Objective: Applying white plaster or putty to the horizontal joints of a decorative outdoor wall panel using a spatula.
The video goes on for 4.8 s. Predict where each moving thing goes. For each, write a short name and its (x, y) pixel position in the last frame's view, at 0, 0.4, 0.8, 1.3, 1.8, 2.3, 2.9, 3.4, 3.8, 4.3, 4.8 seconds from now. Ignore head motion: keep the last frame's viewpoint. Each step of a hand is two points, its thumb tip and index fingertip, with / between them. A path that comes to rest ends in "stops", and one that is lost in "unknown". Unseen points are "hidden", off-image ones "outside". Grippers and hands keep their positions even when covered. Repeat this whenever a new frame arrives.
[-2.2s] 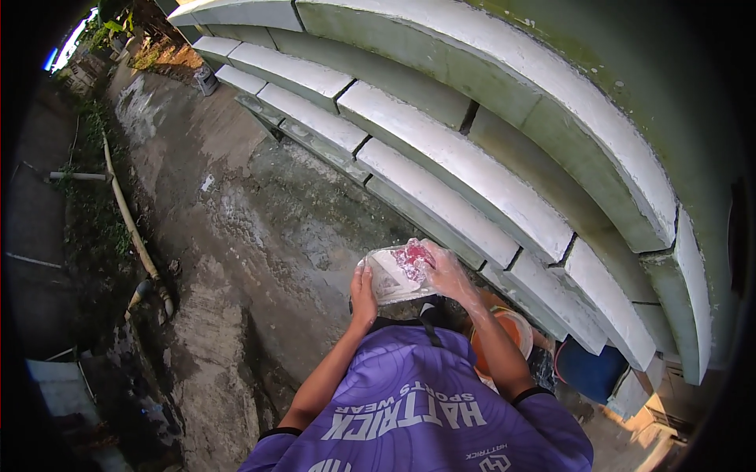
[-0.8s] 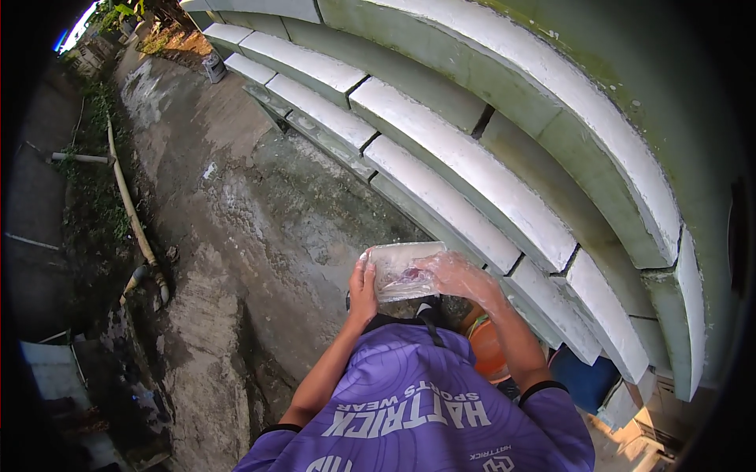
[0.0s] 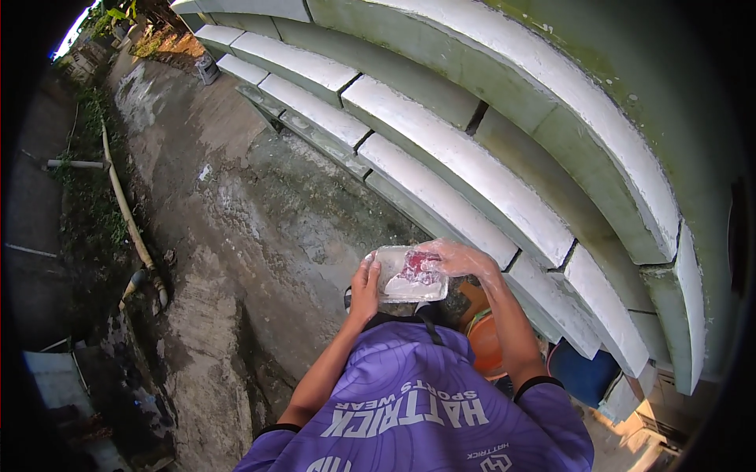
white plastic putty tray: (408, 275) (402, 273) (370, 268) (370, 276) (363, 280) (370, 279) (368, 280) (368, 279) (371, 274) (371, 268) (370, 262)
red putty scraper: (418, 267) (432, 241) (480, 259) (493, 255) (500, 256) (494, 250) (476, 228) (494, 250) (473, 269) (473, 259) (484, 267)
left hand: (375, 266)/(374, 255) (367, 267)/(368, 259) (330, 271)/(340, 266) (332, 275)/(341, 271) (325, 280)/(332, 274) (331, 279)/(339, 274) (330, 282)/(339, 277) (330, 281)/(338, 274) (334, 271)/(343, 266) (335, 262)/(341, 257) (333, 253)/(338, 246)
right hand: (429, 267)/(413, 254) (437, 245)/(431, 231) (484, 266)/(485, 257) (484, 268)/(490, 250) (492, 264)/(500, 249) (481, 256)/(488, 240) (468, 236)/(472, 219) (485, 260)/(488, 240) (472, 283)/(470, 266) (464, 272)/(466, 253) (471, 278)/(479, 258)

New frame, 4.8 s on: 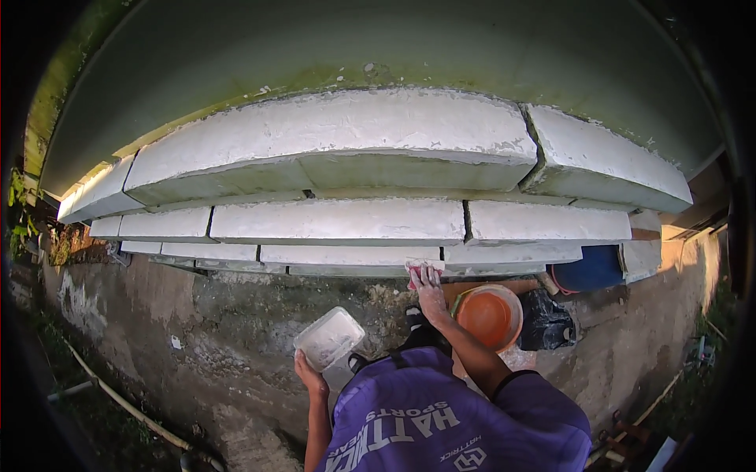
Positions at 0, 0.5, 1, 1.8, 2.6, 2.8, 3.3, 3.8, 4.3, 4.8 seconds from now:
white plastic putty tray: (330, 339) (329, 337) (323, 343) (322, 348) (324, 349) (322, 348) (321, 353) (317, 360) (310, 371) (305, 377)
red putty scraper: (423, 273) (425, 267) (431, 254) (394, 287) (426, 247) (426, 258) (424, 250) (389, 266) (369, 290) (361, 280)
left hand: (296, 353)/(298, 344) (295, 351)/(300, 342) (292, 358)/(296, 349) (293, 367)/(297, 357) (295, 365)/(299, 357) (293, 365)/(297, 356) (292, 370)/(298, 361) (291, 380)/(295, 369) (289, 394)/(292, 383) (286, 401)/(288, 389)
right hand: (419, 289)/(413, 270) (425, 269)/(426, 265) (434, 270)/(430, 251) (395, 297)/(387, 281) (424, 259)/(420, 242) (427, 269)/(421, 253) (425, 261)/(417, 245) (393, 281)/(385, 264) (376, 294)/(368, 278) (366, 290)/(358, 277)

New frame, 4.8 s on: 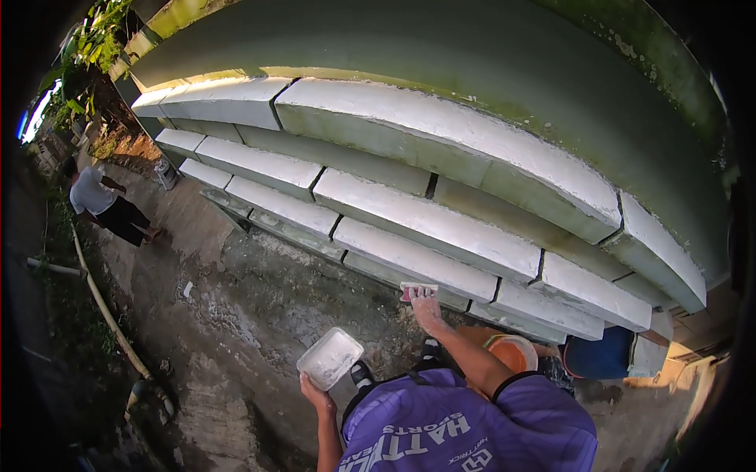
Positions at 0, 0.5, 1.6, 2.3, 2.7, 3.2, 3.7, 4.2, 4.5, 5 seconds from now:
white plastic putty tray: (330, 359) (331, 358) (352, 352) (367, 338) (393, 312) (393, 313) (380, 321) (379, 314) (375, 308) (379, 302)
red putty scraper: (417, 291) (423, 276) (468, 287) (470, 304) (472, 290) (452, 304) (404, 310) (414, 294) (416, 293) (403, 298)
left hand: (301, 375)/(306, 365) (301, 372)/(306, 363) (321, 362)/(325, 355) (334, 348)/(337, 341) (352, 326)/(352, 320) (350, 335)/(354, 322) (344, 337)/(344, 319) (347, 336)/(341, 327) (355, 335)/(344, 318) (365, 337)/(341, 318)
right hand: (417, 301)/(415, 287) (420, 289)/(414, 270) (464, 301)/(464, 283) (469, 315)/(467, 299) (478, 303)/(483, 287) (462, 313)/(474, 294) (421, 314)/(420, 293) (427, 295)/(429, 279) (427, 295)/(442, 277) (411, 300)/(428, 281)

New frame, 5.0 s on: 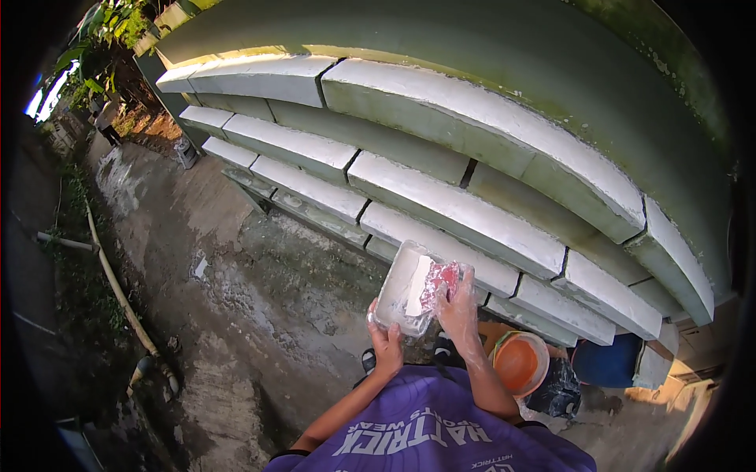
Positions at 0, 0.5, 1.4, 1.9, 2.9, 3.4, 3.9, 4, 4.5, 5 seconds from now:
white plastic putty tray: (408, 288) (412, 296) (411, 319) (417, 317) (418, 315) (418, 317) (416, 319) (416, 319) (388, 317) (371, 323)
red putty scraper: (433, 284) (439, 286) (432, 303) (429, 310) (444, 307) (450, 303) (452, 306) (450, 308) (473, 308) (498, 304)
left hand: (391, 321)/(368, 302) (404, 333)/(384, 309) (387, 317)/(391, 304) (393, 319)/(394, 305) stops
right hand: (441, 287)/(459, 269) (449, 283)/(458, 269) (441, 304)/(449, 287) (436, 308)/(444, 294) (452, 306)/(460, 293) (454, 304)/(460, 291) (458, 303)/(465, 289) (456, 306)/(465, 293) (482, 310)/(483, 304) (505, 305)/(512, 302)

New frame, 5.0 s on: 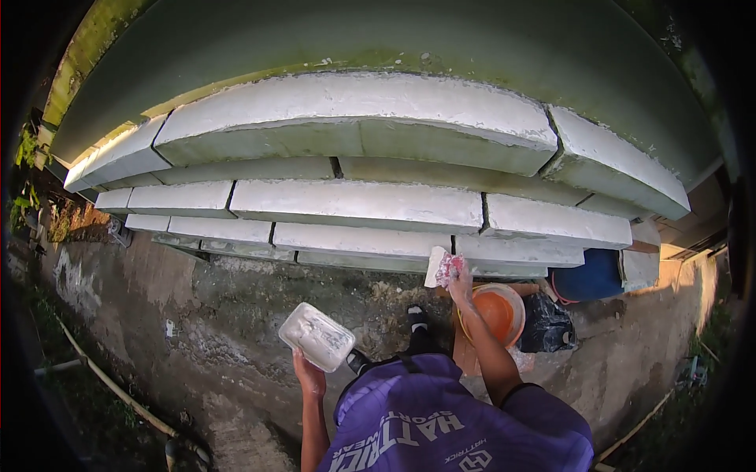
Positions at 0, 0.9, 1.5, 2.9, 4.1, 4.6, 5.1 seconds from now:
red putty scraper: (443, 269) (415, 250) (455, 250) (432, 247) (354, 244) (401, 247) (417, 249)
right hand: (450, 268)/(457, 261) (421, 250)/(419, 236) (460, 252)/(459, 243) (435, 264)/(433, 246) (348, 256)/(353, 238) (394, 260)/(391, 242) (414, 264)/(406, 248)

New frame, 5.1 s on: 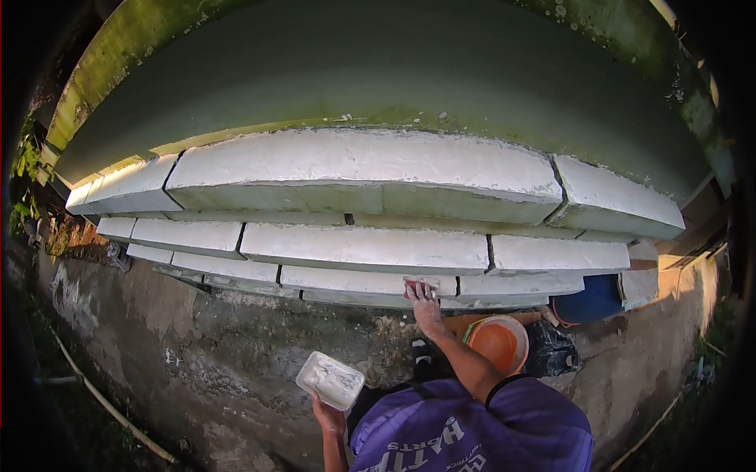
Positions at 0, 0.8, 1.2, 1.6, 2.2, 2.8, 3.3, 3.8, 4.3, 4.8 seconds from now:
white plastic putty tray: (330, 381) (347, 383) (343, 387) (336, 389) (324, 394) (334, 390) (351, 381) (353, 382) (322, 380) (296, 376)
red putty scraper: (419, 288) (437, 287) (415, 303) (402, 296) (391, 299) (440, 306) (427, 302) (415, 297) (401, 291) (392, 284)
left hand: (312, 395)/(319, 380) (329, 397)/(335, 382) (325, 400)/(330, 386) (317, 402)/(322, 388) (302, 405)/(310, 391) (316, 403)/(323, 388) (332, 395)/(338, 381) (336, 397)/(340, 382) (300, 389)/(308, 378) (276, 385)/(287, 374)
right hand: (417, 303)/(409, 287) (440, 301)/(430, 287) (418, 315)/(406, 300) (404, 309)/(394, 293) (391, 312)/(382, 295) (442, 317)/(433, 303) (421, 315)/(415, 299) (410, 311)/(403, 295) (395, 305)/(387, 287) (386, 298)/(379, 281)

